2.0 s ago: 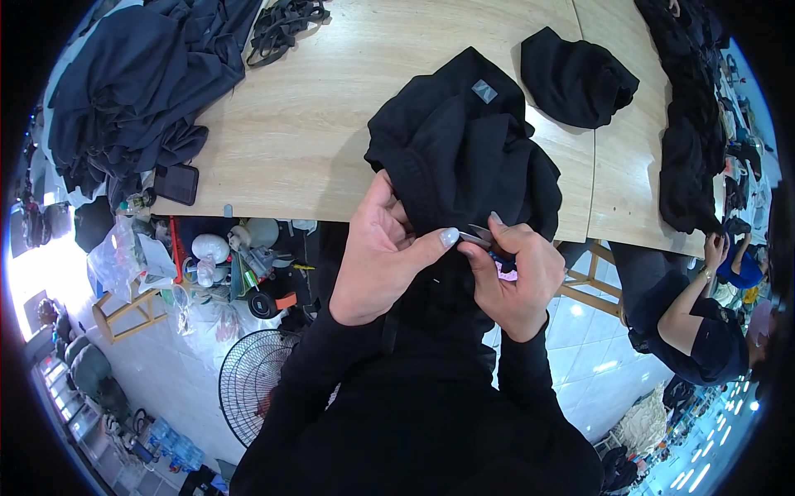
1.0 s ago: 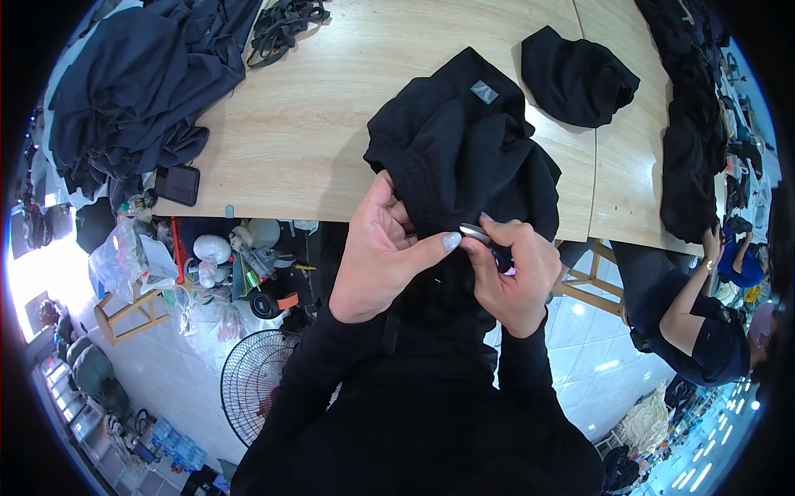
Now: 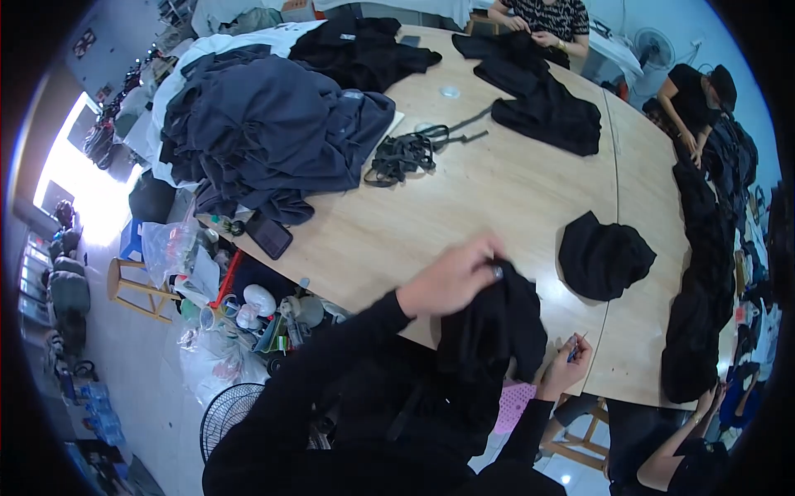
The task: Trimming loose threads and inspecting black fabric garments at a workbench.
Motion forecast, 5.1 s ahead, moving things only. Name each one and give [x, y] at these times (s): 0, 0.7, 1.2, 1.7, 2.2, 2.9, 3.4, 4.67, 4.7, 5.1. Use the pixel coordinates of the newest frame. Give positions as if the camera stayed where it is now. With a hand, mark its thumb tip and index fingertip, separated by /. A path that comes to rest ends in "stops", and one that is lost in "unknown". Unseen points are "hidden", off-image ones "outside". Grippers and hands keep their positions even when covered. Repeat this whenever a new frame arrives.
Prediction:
black shorts with grey logo patch: [492, 322] [364, 56] [364, 56] [364, 56] hidden hidden hidden hidden hidden hidden
plain black shorts: [604, 257] [604, 257] [607, 251] [537, 295] [537, 295] [537, 295] [534, 291] [483, 323] stops
blue-handled thread snips: [576, 350] [570, 347] [591, 286] [591, 369] [581, 367] [593, 381] [571, 352] [584, 365] [583, 365] [588, 376]
left hand: [493, 272]/[501, 258] [425, 223]/[423, 195] [443, 292]/[449, 264] [458, 314]/[466, 283] [440, 300]/[438, 293] [354, 270]/[338, 254] [500, 338]/[497, 309] [398, 293]/[418, 292] [397, 293]/[417, 292] [383, 296]/[383, 306]
right hand: [572, 340]/[573, 338] [566, 337]/[570, 333] [589, 288]/[600, 281] [588, 352]/[589, 349] [576, 354]/[575, 347] [586, 373]/[587, 366] [564, 341]/[571, 330] [570, 358]/[568, 345] [570, 359]/[569, 346] [572, 360]/[577, 351]

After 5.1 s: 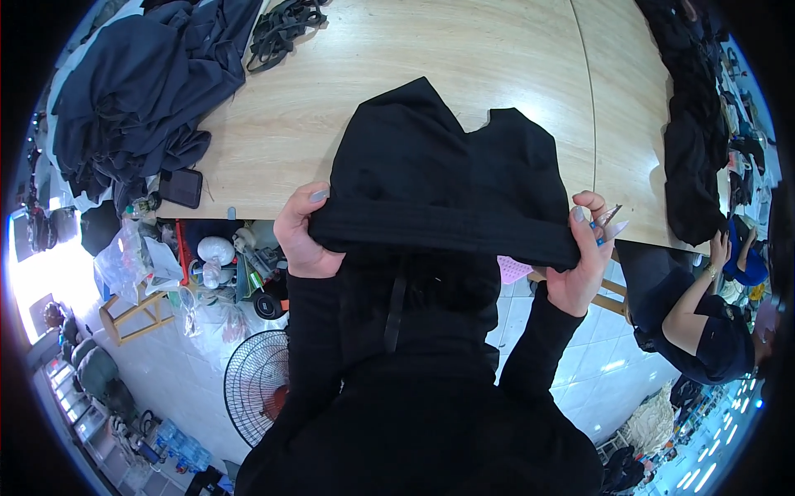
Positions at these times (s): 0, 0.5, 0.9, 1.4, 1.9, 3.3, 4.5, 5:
plain black shorts: [447, 184] [448, 182] [449, 172] [448, 165] [460, 160] [449, 169] stops
blue-handled thread snips: [602, 231] [600, 232] [583, 218] [563, 207] [570, 207] [565, 215] [494, 268] [517, 257]
left hand: [309, 191]/[314, 204] [315, 190]/[325, 194] [345, 186]/[351, 179] [459, 217]/[453, 194] [395, 182]/[388, 177] [452, 211]/[452, 219] [421, 250]/[413, 209] [423, 243]/[410, 216]
right hand: [578, 211]/[580, 198] [576, 210]/[577, 200] [555, 205]/[557, 195] [536, 201]/[534, 194] [544, 186]/[544, 180] [536, 198]/[534, 191] [468, 241]/[465, 226] [487, 227]/[491, 231]

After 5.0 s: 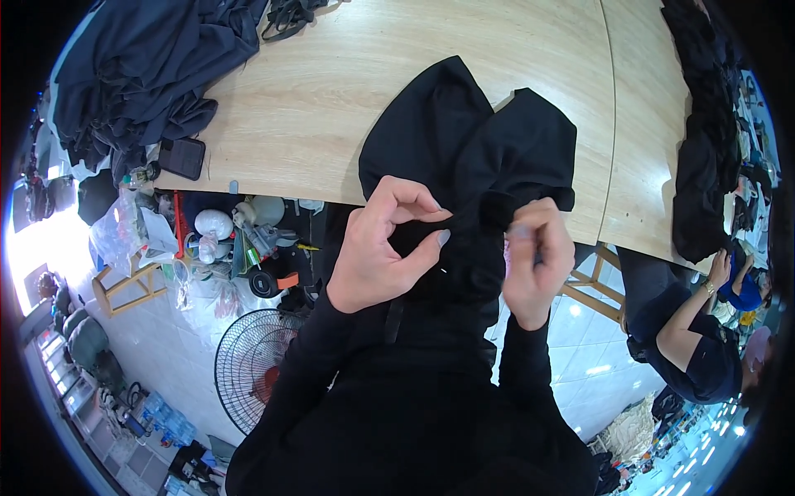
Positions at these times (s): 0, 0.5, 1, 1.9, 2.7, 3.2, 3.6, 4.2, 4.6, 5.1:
plain black shorts: [467, 159] [466, 157] [470, 156] [461, 165] [461, 165] [460, 154] [457, 153] stops
blue-handled thread snips: [534, 258] [511, 249] [545, 238] [547, 279] [549, 278] [538, 256] [522, 275] [507, 272] [513, 268] [512, 264]
left hand: [438, 234]/[428, 205] [438, 229]/[424, 204] [433, 228]/[420, 198] [388, 235]/[393, 237] [385, 237]/[388, 235] [484, 260]/[484, 272] [442, 205]/[437, 184] [460, 241]/[458, 226] [441, 224]/[437, 224] [448, 228]/[447, 221]
right hand: [506, 223]/[511, 228] [483, 221]/[496, 227] [520, 213]/[526, 179] [536, 247]/[540, 246] [531, 239]/[542, 240] [517, 226]/[524, 223] [489, 243]/[497, 231] [471, 238]/[486, 232] [477, 241]/[502, 236] [477, 235]/[492, 230]

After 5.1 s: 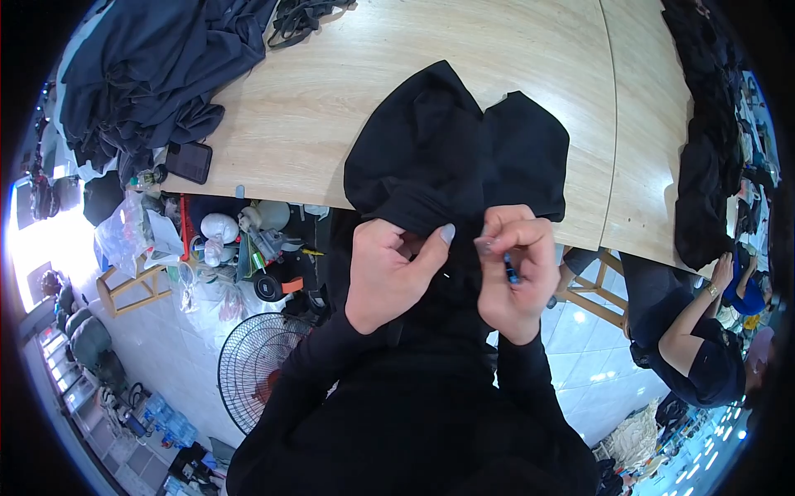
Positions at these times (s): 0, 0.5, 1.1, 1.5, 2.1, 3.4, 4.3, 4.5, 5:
plain black shorts: [455, 159] [456, 159] [455, 160] [453, 158] [467, 148] [465, 182] [447, 180] [460, 183] [446, 179]
blue-handled thread snips: [512, 269] [490, 249] [484, 243] [487, 251] [522, 236] [560, 217] [546, 178] [547, 180] [540, 176]
left hand: [450, 234]/[449, 227] [444, 227]/[440, 227] [446, 232]/[447, 229] [446, 222]/[451, 220] [372, 188]/[375, 164] [395, 190]/[393, 191] [377, 201]/[369, 169] [363, 189]/[352, 159] [222, 174]/[166, 169]
right hand: [478, 241]/[492, 236] [456, 245]/[489, 222] [458, 240]/[484, 234] [456, 242]/[481, 208] [496, 213]/[501, 205] [535, 200]/[531, 189] [522, 163]/[516, 162] stops

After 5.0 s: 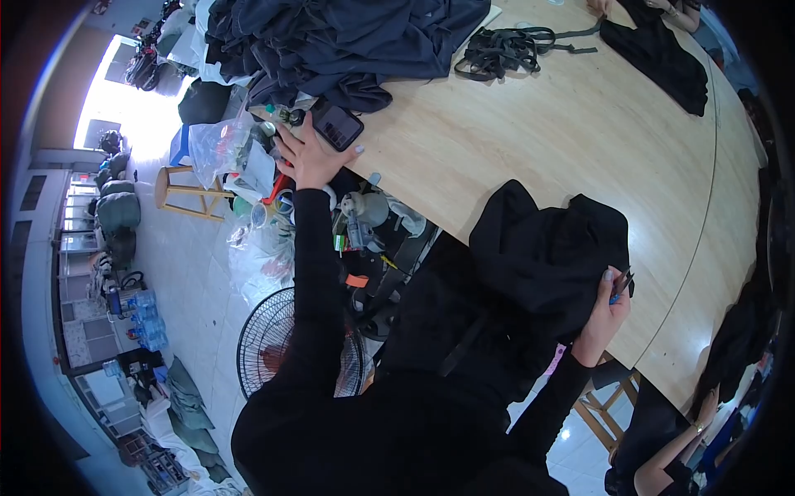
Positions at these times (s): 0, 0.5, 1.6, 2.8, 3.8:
plain black shorts: [549, 258] [548, 258] [547, 258] [567, 265] [543, 256]
blue-handled thread snips: [620, 288] [619, 289] [616, 287] [601, 319] [565, 292]
right hand: [610, 272]/[605, 268] [609, 272]/[604, 269] [606, 272]/[601, 269] [590, 294]/[591, 289] [557, 276]/[561, 277]

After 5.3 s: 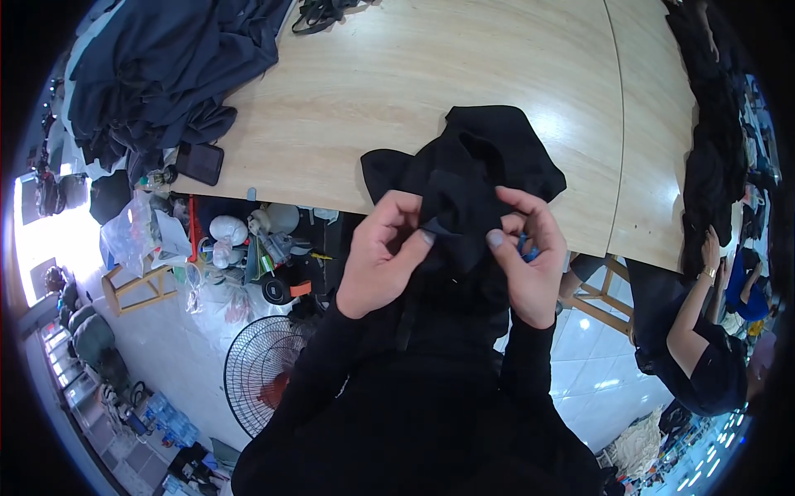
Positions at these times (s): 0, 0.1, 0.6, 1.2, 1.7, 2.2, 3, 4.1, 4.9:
plain black shorts: [466, 180] [467, 178] [467, 181] [464, 182] [464, 180] [465, 178] [465, 180] [478, 184] [480, 189]
blue-handled thread snips: [527, 244] [546, 239] [532, 248] [532, 257] [496, 262] [493, 258] hidden [569, 233] [601, 225]
left hand: [433, 233]/[431, 217] [415, 227]/[409, 200] [465, 256]/[461, 245] [454, 250]/[454, 241] [446, 245]/[445, 235] [450, 248]/[449, 235] [450, 249]/[450, 236] [424, 221]/[420, 196] [415, 215]/[411, 213]
right hand: [490, 237]/[502, 195] [505, 228]/[526, 185] [501, 231]/[512, 206] [498, 248]/[511, 235] [470, 255]/[490, 250] [470, 253]/[490, 248] unknown

